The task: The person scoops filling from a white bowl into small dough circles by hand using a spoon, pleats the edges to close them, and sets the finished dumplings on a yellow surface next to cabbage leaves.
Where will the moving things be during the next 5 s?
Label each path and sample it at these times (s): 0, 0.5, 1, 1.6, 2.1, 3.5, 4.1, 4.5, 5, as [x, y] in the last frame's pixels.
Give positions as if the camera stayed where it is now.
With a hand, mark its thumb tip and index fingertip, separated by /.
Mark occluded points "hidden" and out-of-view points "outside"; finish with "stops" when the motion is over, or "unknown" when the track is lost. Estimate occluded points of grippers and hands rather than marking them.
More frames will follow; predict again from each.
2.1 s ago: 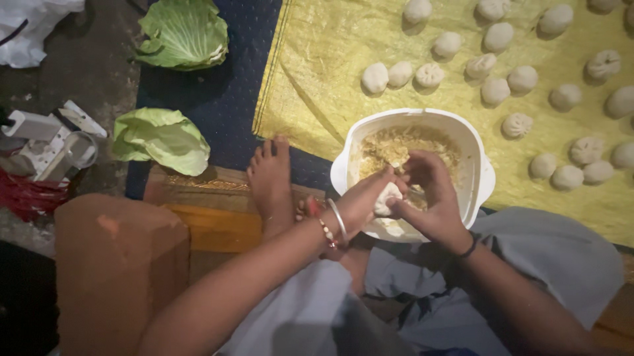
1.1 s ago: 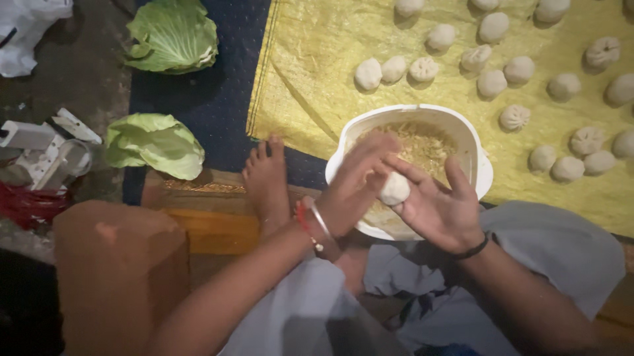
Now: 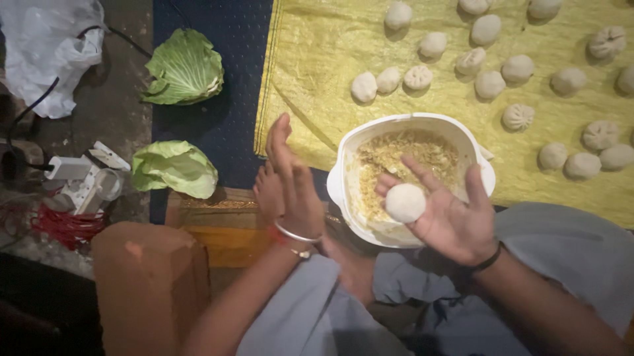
round white dumpling: [405, 203] [497, 47] hidden hidden hidden hidden hidden hidden hidden
dough circle / pleated dumpling: [486, 153] [486, 153] [486, 153] [486, 153] [496, 156] [527, 134] [446, 175] [363, 214] [373, 211]
left hand: [299, 161]/[286, 114] [269, 151]/[289, 134] [267, 161]/[285, 152] [315, 177]/[321, 173] [324, 184]/[330, 180] [326, 189]/[331, 184] [353, 208]/[353, 189] [378, 228]/[374, 174] [371, 212]/[375, 196]
right hand: [482, 160]/[402, 158] [598, 31]/[523, 24] unknown

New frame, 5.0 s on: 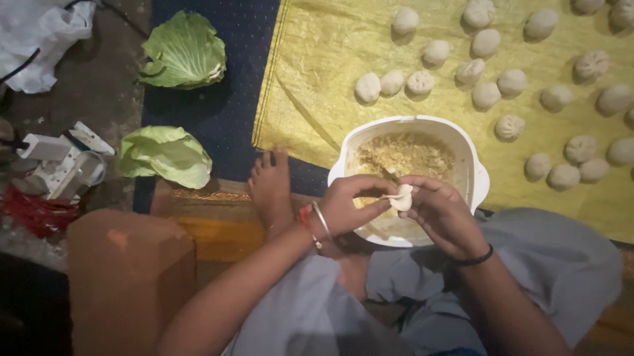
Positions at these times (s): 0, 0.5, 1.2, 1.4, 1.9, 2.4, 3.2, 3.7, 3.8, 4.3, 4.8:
dough circle / pleated dumpling: [400, 198] [382, 200] [410, 177] [380, 190] [351, 170] [345, 175] [342, 176] [356, 178] [361, 184] [352, 178] [351, 177]
metal spoon: [390, 176] [390, 176] [390, 176] [390, 176] [410, 196] [412, 184] [397, 207] [411, 192] [402, 189] [407, 165] [401, 167]
left hand: [386, 203]/[391, 188] [385, 188]/[391, 168] [364, 162]/[389, 177] [370, 172]/[391, 177] [339, 160]/[360, 147] [334, 157]/[365, 146] [338, 157]/[352, 153] [348, 157]/[364, 156] [350, 157]/[372, 158] [339, 154]/[359, 156] [338, 154]/[358, 156]
right hand: [416, 192]/[403, 182] [399, 206]/[386, 198] [410, 188]/[407, 179] [368, 246]/[358, 220] [433, 208]/[436, 208] [428, 195]/[429, 189] [413, 219]/[404, 210] [429, 213]/[419, 201] [418, 215]/[410, 195] [431, 202]/[422, 174] [409, 197]/[407, 166]

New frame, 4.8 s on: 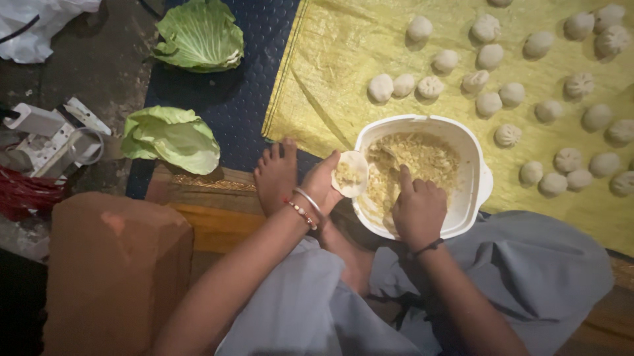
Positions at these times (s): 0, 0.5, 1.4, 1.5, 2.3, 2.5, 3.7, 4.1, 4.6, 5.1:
dough circle / pleated dumpling: [350, 174] [348, 174] [362, 179] [361, 175] [349, 165] [353, 162] [352, 169] [351, 167] [360, 177] [379, 199]
metal spoon: [397, 166] [407, 210] [393, 176] [383, 172] [383, 163] [367, 179] [376, 179] [389, 179] [422, 222] hidden
left hand: [335, 152]/[354, 156] [334, 153]/[352, 157] [347, 153]/[367, 155] [342, 150]/[364, 151] [326, 143]/[354, 142] [326, 141]/[357, 141] [336, 146]/[359, 147] [332, 146]/[357, 148] [353, 158]/[369, 158] [374, 166]/[398, 182]
right hand: [404, 196]/[403, 166] [427, 235]/[414, 210] [411, 206]/[405, 182] [400, 211]/[393, 179] [395, 204]/[397, 173] [383, 212]/[378, 185] [394, 219]/[387, 189] [413, 206]/[400, 191] [434, 248]/[435, 227] [408, 207]/[405, 185]

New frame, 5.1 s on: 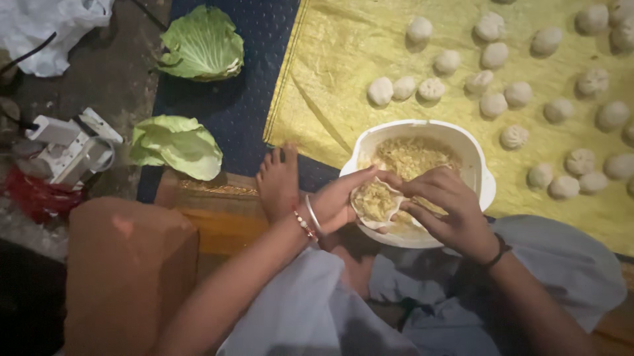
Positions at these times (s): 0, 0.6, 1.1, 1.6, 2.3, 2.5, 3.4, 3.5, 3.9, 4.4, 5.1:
dough circle / pleated dumpling: [376, 201] [379, 193] [382, 196] [382, 189] [388, 192] [381, 188] [388, 186] [387, 185] [392, 195] stops
left hand: [373, 166]/[397, 182] [386, 195]/[388, 186] [389, 196]/[392, 191] [386, 188]/[388, 176] [389, 193]/[397, 178] [388, 188]/[395, 177] [382, 174]/[401, 172] [387, 176]/[403, 173] [392, 192]/[404, 185] [385, 187]/[398, 176] [385, 186]/[397, 177]
right hand: [406, 209]/[403, 187] [406, 195]/[407, 180] [400, 197]/[401, 180] [406, 192]/[407, 180] [402, 198]/[403, 180] [407, 196]/[404, 184] [409, 198]/[412, 187] [404, 197]/[410, 185] [399, 200]/[406, 186] stops

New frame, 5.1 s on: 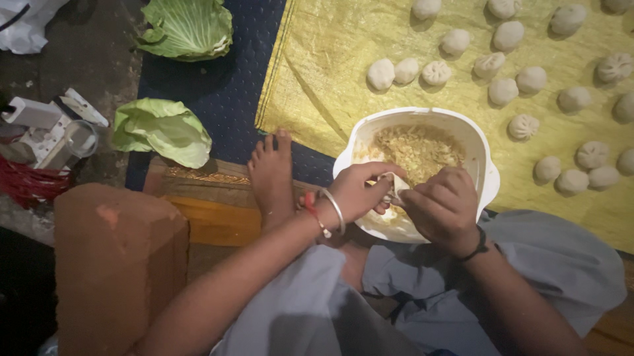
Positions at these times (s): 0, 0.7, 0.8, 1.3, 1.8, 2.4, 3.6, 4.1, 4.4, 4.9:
dough circle / pleated dumpling: [395, 189] [408, 191] [409, 193] [409, 190] [404, 186] [402, 193] [392, 209] [390, 223] stops
left hand: [390, 181]/[402, 172] [397, 181]/[413, 179] [403, 182]/[419, 179] [403, 181]/[418, 178] [398, 174]/[411, 175] [402, 181]/[415, 181] [403, 173]/[395, 217] [406, 185]/[411, 237] [404, 184]/[402, 232] [404, 182]/[405, 231]
right hand: [401, 198]/[405, 192] [403, 207]/[424, 196] [405, 205]/[430, 184] [403, 209]/[425, 199] [403, 212]/[420, 188] [404, 202]/[422, 188] [400, 216]/[414, 202] [403, 223]/[411, 208] [403, 227]/[399, 211] [399, 223]/[399, 215]

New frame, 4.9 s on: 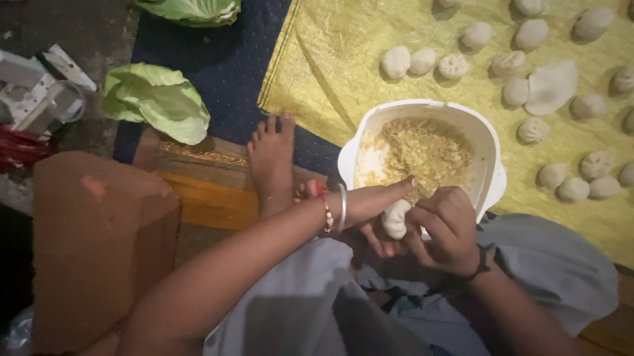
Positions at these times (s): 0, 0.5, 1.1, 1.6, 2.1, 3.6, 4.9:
dough circle / pleated dumpling: [397, 219] [392, 186] [397, 201] [385, 186] [378, 182] [547, 85] outside
left hand: [411, 179]/[408, 229] [398, 163]/[413, 176] [410, 180]/[423, 199] [392, 154]/[410, 176] [383, 151]/[408, 173] [381, 162]/[392, 155] [366, 148]/[380, 161]
right hand: [406, 221]/[409, 213] [411, 199]/[417, 187] [404, 206]/[449, 157] [379, 239]/[408, 195] [362, 226]/[378, 185] outside/[579, 60] [574, 88]/[578, 88]

